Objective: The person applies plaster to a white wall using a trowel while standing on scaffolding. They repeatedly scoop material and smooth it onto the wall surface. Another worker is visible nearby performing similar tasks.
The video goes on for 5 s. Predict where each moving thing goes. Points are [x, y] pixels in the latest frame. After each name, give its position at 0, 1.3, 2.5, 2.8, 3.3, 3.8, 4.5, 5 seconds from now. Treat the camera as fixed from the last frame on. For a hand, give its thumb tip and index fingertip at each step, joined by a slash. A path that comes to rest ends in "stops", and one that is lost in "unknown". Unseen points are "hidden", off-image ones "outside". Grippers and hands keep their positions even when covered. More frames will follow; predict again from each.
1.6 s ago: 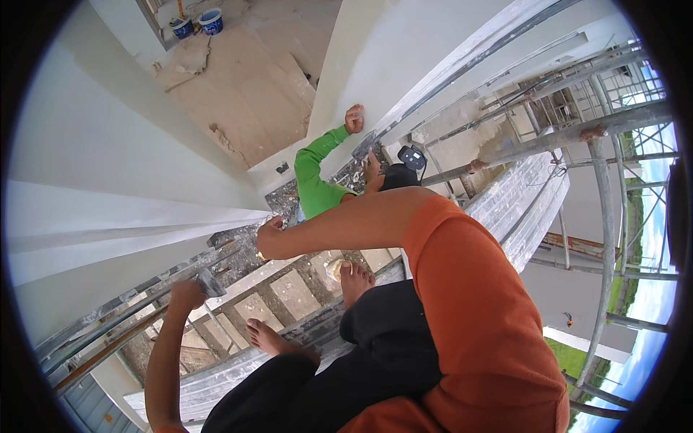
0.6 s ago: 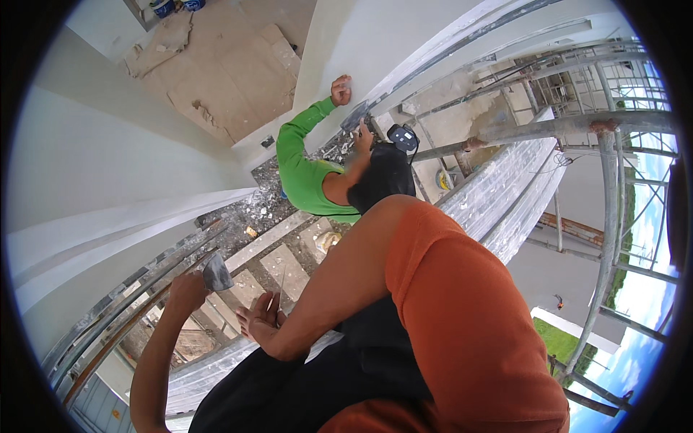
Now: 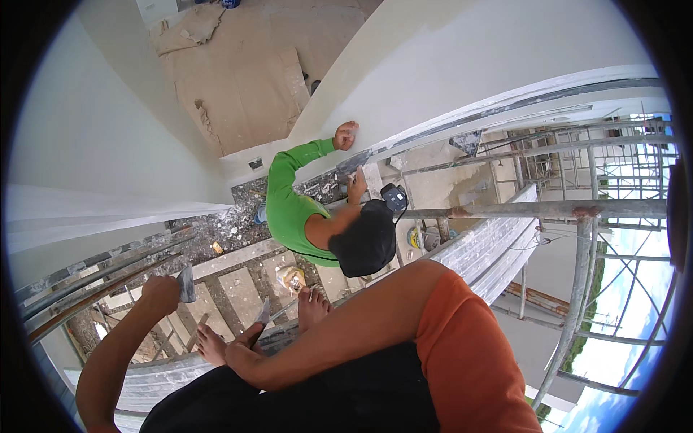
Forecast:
putty knife with black and yellow handle: [184, 286] [183, 260] [185, 265] [179, 264] [168, 261] [174, 257] [174, 264] [166, 267]
flat rectangular metal scraper blade: [262, 314] [283, 307] hidden hidden hidden hidden hidden hidden
left hand: [174, 300]/[173, 295] [178, 271]/[168, 264] [178, 271]/[167, 264] [172, 272]/[162, 268] [165, 271]/[154, 266] [170, 270]/[158, 259] [167, 276]/[155, 266] [160, 278]/[144, 282]
right hand: [255, 347]/[246, 336] [244, 343]/[234, 334] [218, 349]/[209, 346] [206, 351]/[198, 348] [201, 358]/[195, 355] [226, 360]/[220, 359] [223, 369]/[215, 365] [239, 371]/[228, 366]

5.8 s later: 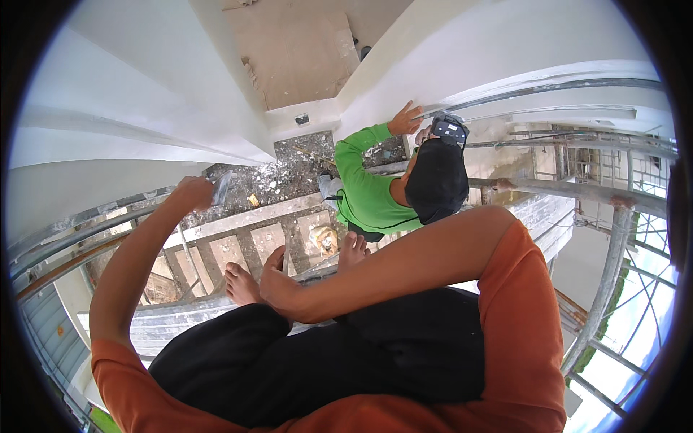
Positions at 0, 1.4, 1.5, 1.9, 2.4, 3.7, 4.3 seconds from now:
putty knife with black and yellow handle: [220, 191] [219, 193] [216, 195] [230, 187] [236, 185] [227, 183] [219, 192]
flat rectangular metal scraper blade: [286, 261] [289, 276] [290, 277] [313, 302] [328, 285] [316, 279] hidden
left hand: [208, 204]/[203, 200] [209, 205]/[198, 204] [207, 207]/[197, 204] [217, 200]/[210, 195] [222, 196]/[221, 188] [212, 197]/[209, 191] [213, 204]/[204, 197]
right hand: [291, 298]/[276, 279] [293, 294]/[289, 285] [297, 296]/[293, 287] [307, 320]/[307, 303] [318, 318]/[313, 302] [309, 309]/[304, 287] [276, 303]/[276, 288]

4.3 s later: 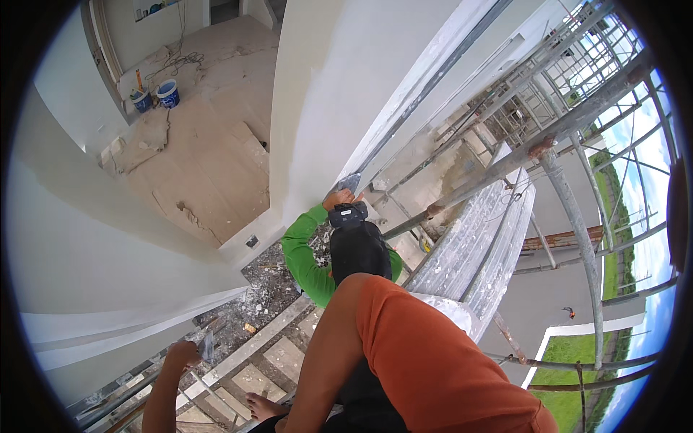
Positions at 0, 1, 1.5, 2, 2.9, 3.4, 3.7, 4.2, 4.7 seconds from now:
putty knife with black and yellow handle: [205, 346] [203, 346] [207, 351] [218, 341] [204, 352] [208, 337] [207, 348] [209, 348] [213, 351]
flat rectangular metal scraper blade: hidden hidden hidden hidden [283, 376] [271, 397] [208, 379] [123, 343] [124, 341]
left hand: [205, 358]/[196, 354] [198, 359]/[191, 356] [200, 362]/[194, 356] [208, 356]/[202, 352] [198, 360]/[191, 353] [197, 340]/[198, 338] [197, 357]/[197, 351] [207, 367]/[204, 358] [211, 361]/[208, 353]
right hand: [287, 413]/[281, 403] [267, 424]/[264, 419] [274, 424]/[272, 419] [249, 395]/[253, 399] [283, 374]/[283, 371] [259, 398]/[270, 385] [207, 373]/[208, 363] [132, 343]/[132, 337] [135, 335]/[136, 335]

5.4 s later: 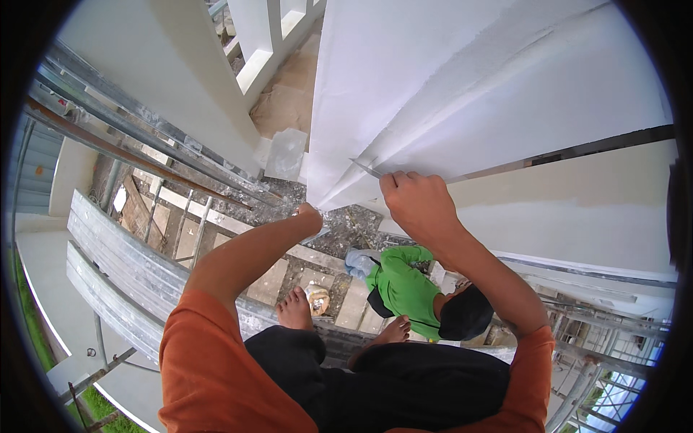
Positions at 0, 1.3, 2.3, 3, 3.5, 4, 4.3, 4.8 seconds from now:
putty knife with black and yellow handle: [319, 229] [330, 241] [364, 251] [399, 251] [378, 263] [317, 216] [304, 216] [299, 221]
flat rectangular metal scraper blade: [371, 170] [352, 212] [421, 263] [381, 275] [395, 252] [355, 287] [364, 253] [368, 187]
left hand: [303, 233]/[306, 227] [316, 245]/[316, 236] [355, 247]/[337, 260] [395, 247]/[373, 267] [363, 275]/[352, 272] [301, 241]/[301, 241] [292, 239]/[292, 238] [286, 248]/[287, 246]
right hand: [400, 193]/[400, 189] [364, 223]/[364, 222] [417, 274]/[415, 276] [385, 282]/[389, 269] [393, 267]/[397, 267] [363, 295]/[361, 296] [375, 266]/[373, 259] [375, 203]/[376, 197]

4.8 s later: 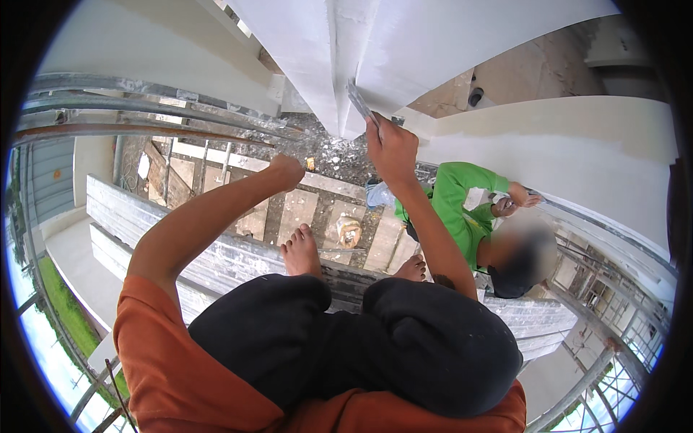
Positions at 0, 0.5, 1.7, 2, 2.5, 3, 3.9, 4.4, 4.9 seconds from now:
putty knife with black and yellow handle: [298, 152] [304, 146] [287, 146] [281, 148] [280, 150] stops
left hand: [286, 182]/[287, 181] [295, 174]/[295, 174] [282, 175]/[282, 172] [274, 178]/[275, 175] [273, 180]/[274, 178] stops
right hand: [372, 122]/[373, 115] [369, 120]/[371, 113] [368, 114]/[371, 109] [366, 114]/[369, 108] [368, 113]/[373, 109] [369, 112]/[373, 107] [364, 109]/[368, 105] [362, 114]/[368, 111] [374, 112]/[381, 110]

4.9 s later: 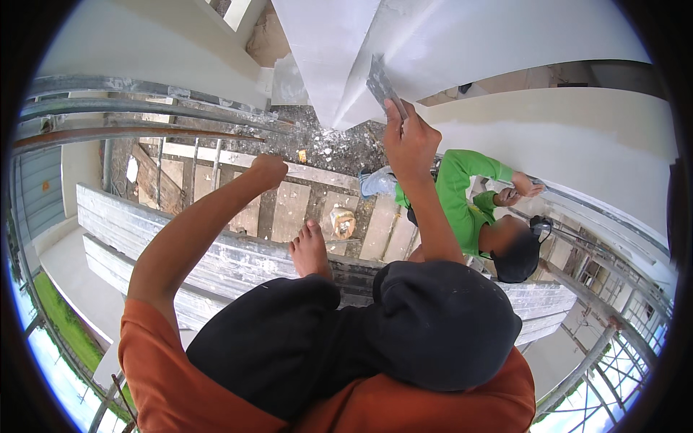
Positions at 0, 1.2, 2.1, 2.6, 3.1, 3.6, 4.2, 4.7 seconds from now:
putty knife with black and yellow handle: [277, 148] [278, 160] [284, 172] [278, 183] [278, 186] [277, 180] [280, 182] [283, 184]
flat rectangular metal scraper blade: [384, 87] [383, 97] [368, 91] [385, 105] [370, 97] [370, 90] [375, 101] [369, 94]
left hand: [272, 179]/[272, 177] [267, 184]/[267, 182] [264, 186]/[265, 183] [259, 197]/[260, 192] [259, 200]/[257, 196] [261, 193]/[259, 188] [265, 195]/[261, 190] [265, 197]/[262, 193]
right hand: [392, 105]/[398, 103] [383, 111]/[388, 113] [375, 109]/[377, 110] [385, 118]/[393, 120] [375, 110]/[381, 115] [376, 102]/[381, 102] [375, 110]/[380, 113] [375, 105]/[381, 106]

